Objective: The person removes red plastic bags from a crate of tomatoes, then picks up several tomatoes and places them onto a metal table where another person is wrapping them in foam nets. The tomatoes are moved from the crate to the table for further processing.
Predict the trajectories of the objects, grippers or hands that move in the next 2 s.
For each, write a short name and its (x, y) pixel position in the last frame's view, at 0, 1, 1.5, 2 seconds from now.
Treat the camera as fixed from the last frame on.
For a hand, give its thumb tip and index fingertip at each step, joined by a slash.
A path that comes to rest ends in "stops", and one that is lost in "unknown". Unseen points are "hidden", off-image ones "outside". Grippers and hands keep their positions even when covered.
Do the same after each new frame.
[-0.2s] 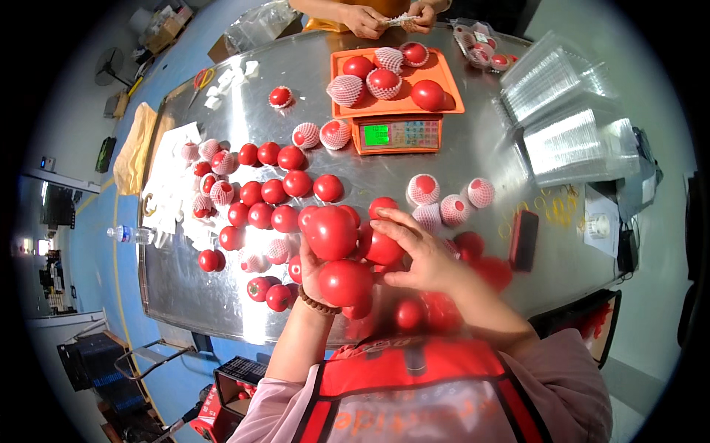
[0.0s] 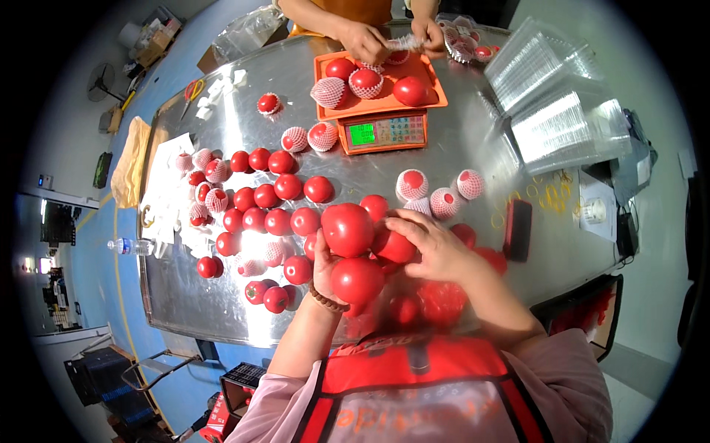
red tomato: (347, 229) (422, 231) (429, 191) (440, 182)
large red tomato: (357, 280) (415, 277) (355, 210) (375, 179)
red tomato with green stem: (394, 243) (441, 196) (444, 163) (457, 157)
left hand: (309, 228)/(361, 213) (401, 233)/(420, 238) (332, 185)/(362, 191) (356, 157)/(376, 166)
right hand: (403, 269)/(387, 223) (466, 197)/(426, 190) (468, 164)/(430, 164) (477, 157)/(446, 156)

